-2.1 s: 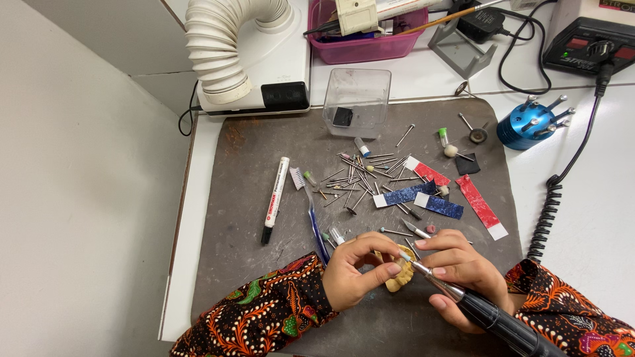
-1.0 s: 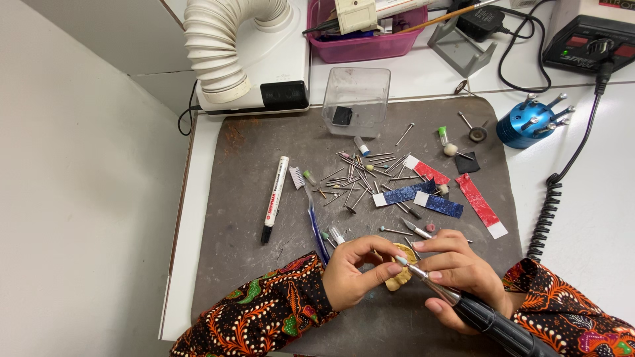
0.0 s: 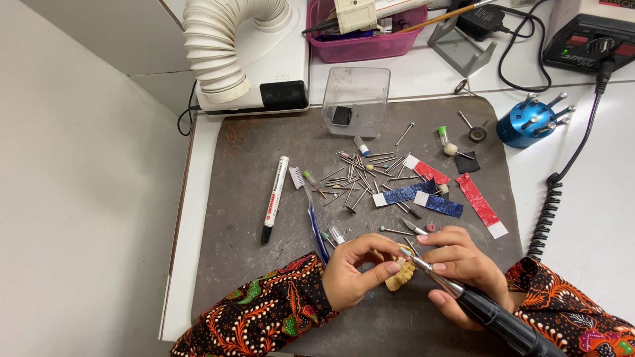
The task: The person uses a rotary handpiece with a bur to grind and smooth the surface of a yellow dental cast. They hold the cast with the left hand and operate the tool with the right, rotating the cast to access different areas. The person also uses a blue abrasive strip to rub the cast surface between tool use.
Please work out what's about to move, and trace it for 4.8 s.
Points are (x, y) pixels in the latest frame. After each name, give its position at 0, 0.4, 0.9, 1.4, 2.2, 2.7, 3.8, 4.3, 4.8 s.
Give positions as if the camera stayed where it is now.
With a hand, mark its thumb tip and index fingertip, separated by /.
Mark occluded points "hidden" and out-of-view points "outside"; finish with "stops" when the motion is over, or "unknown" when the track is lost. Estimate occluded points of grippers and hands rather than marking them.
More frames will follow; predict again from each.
black rotary handpiece: (488, 313) (487, 317) (488, 315) (487, 316) (487, 317) (500, 292) (508, 281) (505, 281) (480, 286)
left hand: (394, 267)/(398, 256) (394, 267)/(398, 256) (394, 267)/(398, 255) (394, 268)/(398, 256) (394, 268)/(400, 257) (392, 252)/(390, 243) (385, 255)/(381, 249) (381, 258)/(376, 251) (382, 265)/(374, 248)
right hand: (431, 292)/(441, 267) (429, 298)/(437, 272) (430, 295)/(439, 269) (430, 297)/(438, 270) (429, 300)/(437, 274) (442, 258)/(455, 238) (450, 244)/(459, 227) (446, 248)/(455, 232) (425, 248)/(424, 230)

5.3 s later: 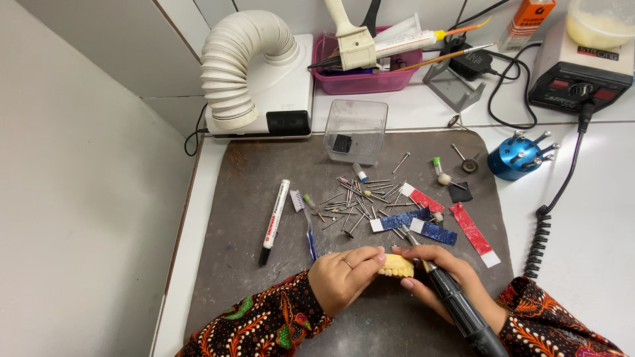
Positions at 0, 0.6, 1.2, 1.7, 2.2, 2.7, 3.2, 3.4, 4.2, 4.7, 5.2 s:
black rotary handpiece: (456, 302) (452, 306) (446, 311) (446, 313) (482, 303) (483, 295) (484, 296) (483, 295) (483, 294) (480, 299) (459, 300)
yellow dental cast: (396, 266) (395, 267) (399, 274) (397, 274) (409, 292) (412, 296) (413, 295) (412, 293) (412, 292) (411, 292) (405, 288)
left hand: (374, 272)/(380, 256) (384, 280)/(382, 261) (386, 284)/(389, 268) (387, 287)/(380, 267) (394, 299)/(398, 259) (386, 290)/(400, 266) (386, 287)/(401, 267) (387, 287)/(399, 263) (388, 289)/(400, 267) (385, 287)/(399, 258) (391, 283)/(395, 263)
right hand: (408, 284)/(406, 255) (404, 287)/(400, 254) (402, 293)/(399, 265) (404, 294)/(400, 266) (415, 269)/(414, 265) (418, 271)/(411, 267) (417, 269)/(413, 267) (418, 270)/(413, 267) (418, 266)/(415, 262) (417, 268)/(415, 262) (411, 273)/(419, 254)

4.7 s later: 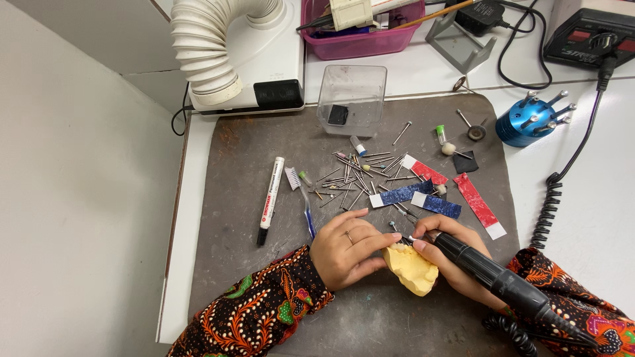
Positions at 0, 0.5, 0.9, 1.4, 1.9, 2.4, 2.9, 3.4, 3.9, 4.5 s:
black rotary handpiece: (484, 272) (462, 274) (455, 280) (455, 280) (455, 278) (455, 278) (452, 288) (455, 282) (469, 243) (477, 232)
yellow dental cast: (411, 269) (404, 266) (397, 266) (397, 269) (397, 268) (397, 269) (393, 277) (388, 269) (393, 264) (393, 264)
small white dental crown: hidden (386, 252) hidden hidden hidden (384, 250) (385, 248) (381, 237) stops
blue strip with white tab: (400, 194) (400, 194) (400, 194) (400, 194) (400, 194) (400, 194) (400, 194) (400, 194) (400, 194) (413, 192)
left hand: (384, 265)/(398, 235) (390, 262)/(394, 240) (389, 256)/(395, 240) (389, 255)/(394, 243) (387, 253)/(393, 240) (383, 259)/(393, 242) (384, 259)/(393, 243) (381, 245)/(386, 230) stops
right hand: (418, 244)/(416, 237) (411, 249)/(419, 229) (406, 255)/(412, 235) (406, 253)/(411, 234) (405, 253)/(410, 232) (406, 253)/(410, 231) (401, 268)/(403, 250) (409, 256)/(412, 237) (436, 211)/(447, 195) (446, 198)/(452, 186)

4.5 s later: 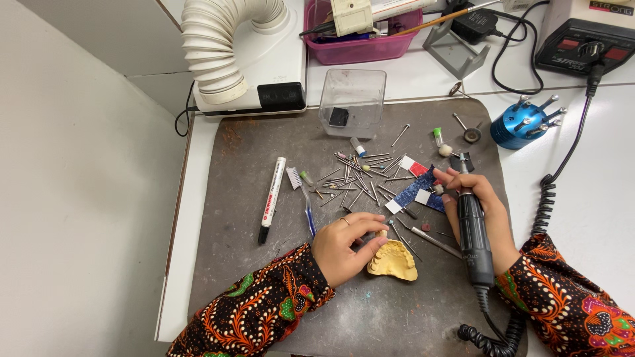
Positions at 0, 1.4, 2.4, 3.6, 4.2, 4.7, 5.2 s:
black rotary handpiece: (474, 230) (488, 247) (489, 253) (472, 258) (460, 251) (475, 247) (464, 257)
yellow dental cast: (393, 261) (393, 261) (393, 261) (389, 257) (395, 244) (409, 238) (405, 245)
blue strip with white tab: (412, 191) (420, 191) (409, 231) (406, 226) (406, 217) (425, 205) (414, 216)
left hand: (382, 241)/(383, 230) (380, 243)/(389, 232) (375, 237)/(374, 232) (397, 296)/(395, 286) (391, 276)/(395, 262) (393, 253)/(397, 238) (381, 241)/(386, 224)
right hand: (444, 198)/(450, 186) (456, 198)/(465, 189) (439, 223)/(445, 206) (422, 230)/(434, 214) (416, 219)/(427, 207) (434, 212)/(449, 199) (422, 220)/(434, 208)

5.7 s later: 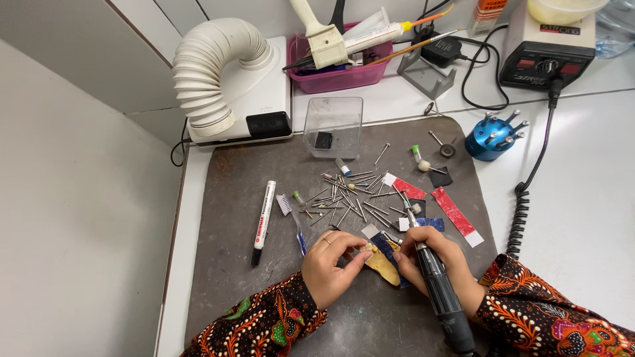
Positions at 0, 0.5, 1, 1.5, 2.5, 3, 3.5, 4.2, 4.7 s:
black rotary handpiece: (436, 283) (419, 291) (420, 292) (427, 276) (420, 276) (427, 276) (412, 302) (394, 277) (387, 287)
yellow dental cast: (382, 265) (373, 262) (375, 261) (377, 262) (377, 266) (378, 262) (370, 259) (367, 254) (374, 265)
small white dental crown: (370, 248) (356, 253) (358, 254) hidden hidden hidden hidden hidden hidden
blue strip with white tab: (385, 248) (368, 251) (369, 255) (368, 271) (363, 268) (370, 264) (377, 274) (372, 281) (377, 290)
left hand: (368, 254)/(362, 244) (358, 257)/(350, 252) (361, 259)/(351, 253) (357, 258)/(351, 248) (364, 269)/(361, 256) (364, 266)/(354, 234) (367, 275)/(365, 246) (363, 269)/(362, 242) (364, 275)/(370, 251)
right hand: (396, 257)/(406, 243) (381, 266)/(386, 249) (381, 267)/(387, 253) (389, 247)/(391, 232) (382, 256)/(385, 237) (389, 250)/(393, 233) (391, 277)/(396, 272) (407, 250)/(381, 229) (388, 279)/(375, 241)

